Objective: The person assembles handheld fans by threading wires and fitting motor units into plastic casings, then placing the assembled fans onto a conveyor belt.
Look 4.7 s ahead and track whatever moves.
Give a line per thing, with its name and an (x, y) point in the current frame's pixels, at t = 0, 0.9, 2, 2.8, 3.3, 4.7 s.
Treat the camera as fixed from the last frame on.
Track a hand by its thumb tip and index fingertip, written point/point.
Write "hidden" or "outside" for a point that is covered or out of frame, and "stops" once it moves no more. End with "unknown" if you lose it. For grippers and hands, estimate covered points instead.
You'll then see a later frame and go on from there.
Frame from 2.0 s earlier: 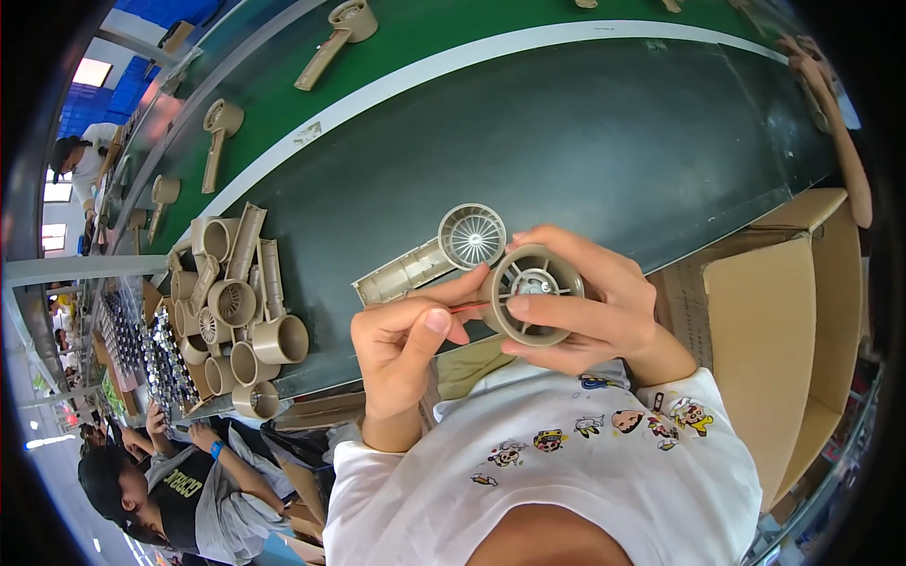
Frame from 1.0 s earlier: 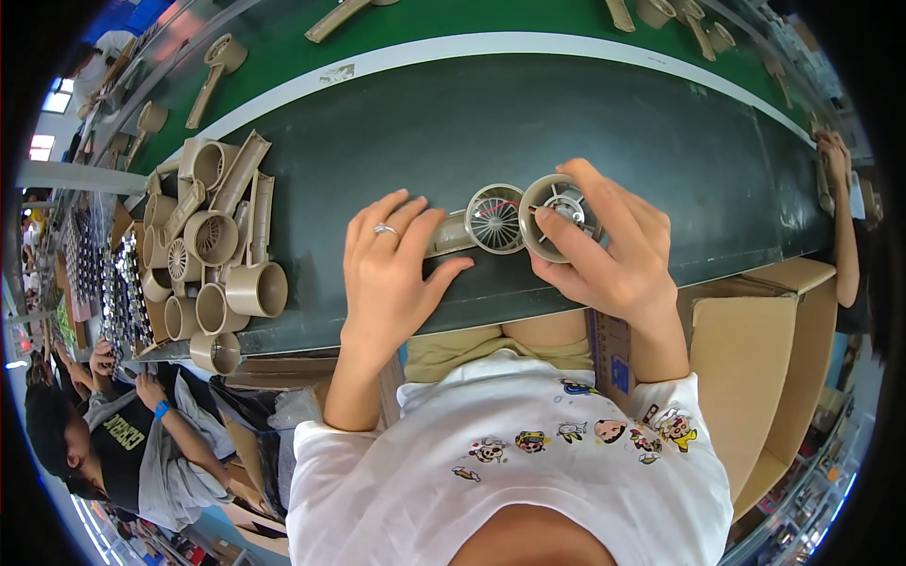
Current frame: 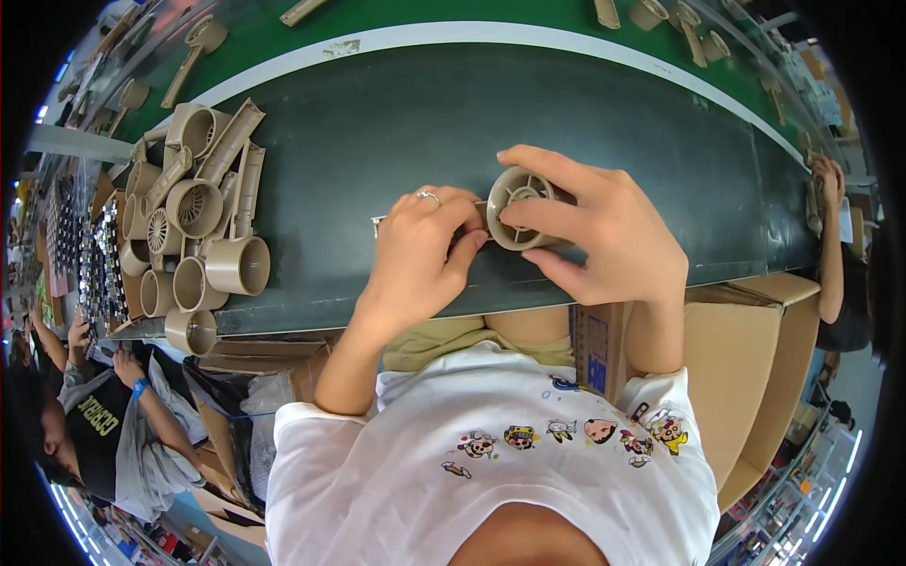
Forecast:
beige fan casing with handle: (478, 221) (474, 230) (460, 233) (454, 250) (461, 252) outside
round fan motor unit with wires: (521, 208) (520, 208) (503, 220) (501, 245) (486, 252) outside
left hand: (474, 236)/(472, 227) (469, 231)/(463, 231) (442, 233)/(442, 230) (409, 265)/(413, 260) (405, 268)/(410, 265) (227, 125)/(223, 116)
right hand: (539, 252)/(528, 226) (525, 256)/(533, 225) (520, 274)/(522, 234) (522, 271)/(514, 255) (520, 274)/(511, 249) (543, 286)/(547, 271)

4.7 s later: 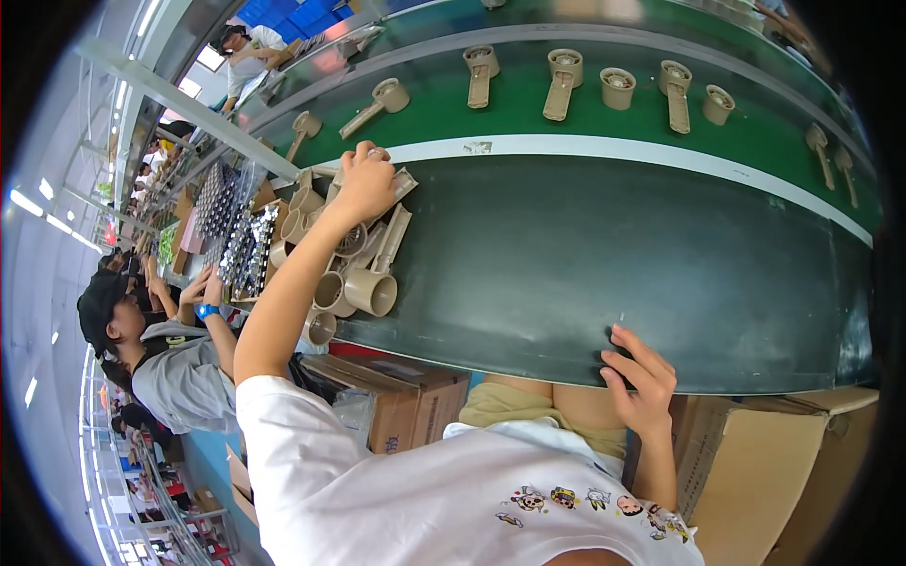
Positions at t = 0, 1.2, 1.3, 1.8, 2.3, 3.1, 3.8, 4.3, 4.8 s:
beige fan casing with handle: (374, 212) (534, 208) (527, 218) (550, 263) (564, 285) (611, 284) (611, 284) (611, 284) (624, 287)
round fan motor unit with wires: (617, 88) (617, 88) (617, 88) (567, 91) (672, 246) (680, 328) (687, 336) (700, 327) (708, 278)
left hand: (387, 184)/(385, 175) (523, 245)/(511, 227) (518, 249)/(503, 227) (531, 291)/(523, 254) (535, 310)/(541, 267) (614, 328)/(616, 325) (602, 325)/(607, 346) (625, 325)/(620, 340) (613, 312)/(610, 279)
right hand: (605, 370)/(610, 356) (593, 151)/(589, 141) (596, 113)/(596, 100) (568, 101)/(562, 80) (651, 267)/(663, 220) (653, 354)/(680, 288) (654, 371)/(671, 338) (674, 358)/(693, 324) (692, 313)/(697, 282)

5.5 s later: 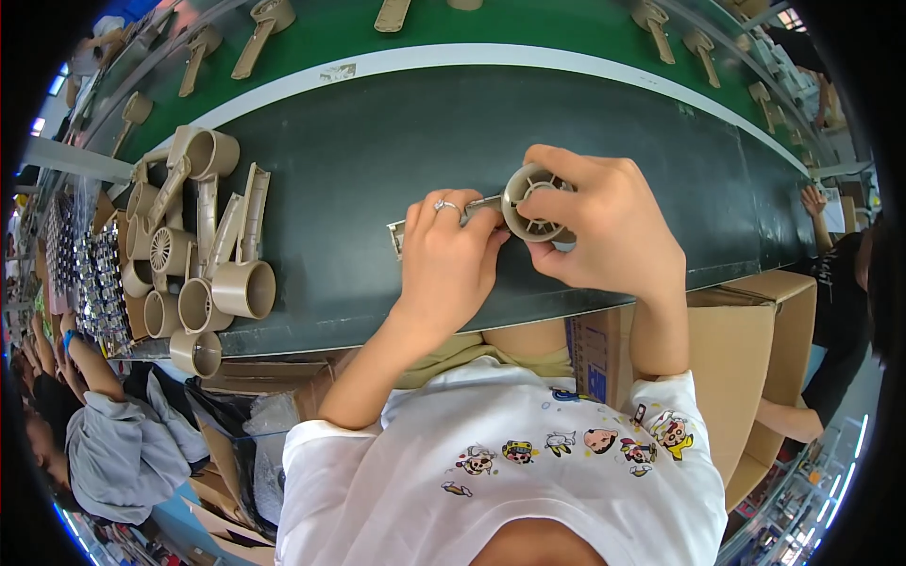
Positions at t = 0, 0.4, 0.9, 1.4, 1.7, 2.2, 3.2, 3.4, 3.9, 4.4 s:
beige fan casing with handle: (484, 212) (493, 244) (477, 239) (477, 241) (474, 241) (461, 241) outside outside outside outside
round fan motor unit with wires: (538, 202) (529, 207) (521, 209) (525, 214) (522, 220) (510, 221) outside outside outside outside
round fan motor unit with wires: (464, 3) (464, 3) (464, 3) (464, 3) (464, 3) (464, 3) (464, 3) (464, 3) outside outside
left hand: (494, 234)/(494, 216) (482, 238)/(483, 235) (469, 230)/(469, 230) (464, 235)/(461, 234) (450, 235)/(449, 233) (429, 242)/(429, 238) (430, 1)/outside (430, 6)/(403, 5) outside (444, 47)/(488, 22)
right hand: (549, 234)/(539, 213) (536, 246)/(528, 209) (524, 242)/(524, 206) (547, 262)/(530, 222) (540, 264)/(527, 224) (537, 242)/(520, 226) (539, 137)/(537, 115) (529, 148)/(529, 128) (528, 150)/(531, 134) (555, 160)/(576, 76)

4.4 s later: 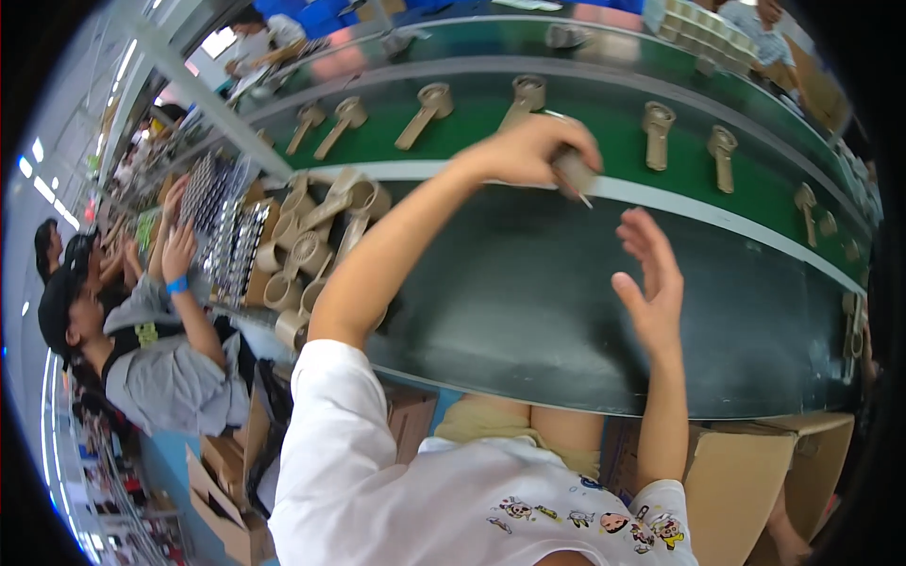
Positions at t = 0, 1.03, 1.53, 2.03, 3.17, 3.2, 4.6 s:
round fan motor unit with wires: (573, 171) (635, 292) (638, 289) (665, 287) (665, 353) (661, 360) (594, 421)
beige fan casing with handle: (326, 209) (311, 200) (398, 218) (566, 258) (565, 336) stops
left hand: (553, 182)/(585, 168) (314, 194)/(311, 171) (327, 199)/(328, 177) (496, 242)/(501, 242) (518, 346)/(520, 337) (522, 353)/(521, 338) (546, 406)/(543, 421)
right hand: (611, 277)/(636, 216) (623, 319)/(647, 221) (632, 320)/(655, 218) (679, 275)/(646, 242) (632, 384)/(678, 319) (628, 390)/(675, 324) (576, 427)/(590, 399)

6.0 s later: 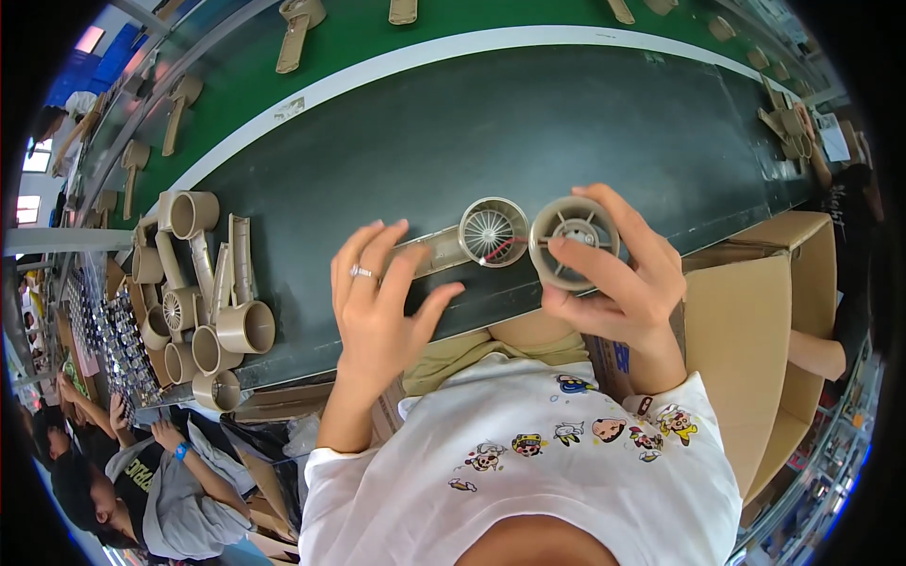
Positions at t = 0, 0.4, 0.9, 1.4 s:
round fan motor unit with wires: (573, 243) (527, 218) (538, 221) (533, 239)
beige fan casing with handle: (453, 246) (458, 244) (494, 236) (489, 257)
left hand: (449, 284)/(422, 252) (453, 273)/(442, 243) (513, 257)/(506, 244) (499, 260)/(487, 245)
right hand: (556, 265)/(563, 236) (527, 247)/(519, 223) (550, 244)/(531, 225) (540, 286)/(539, 253)

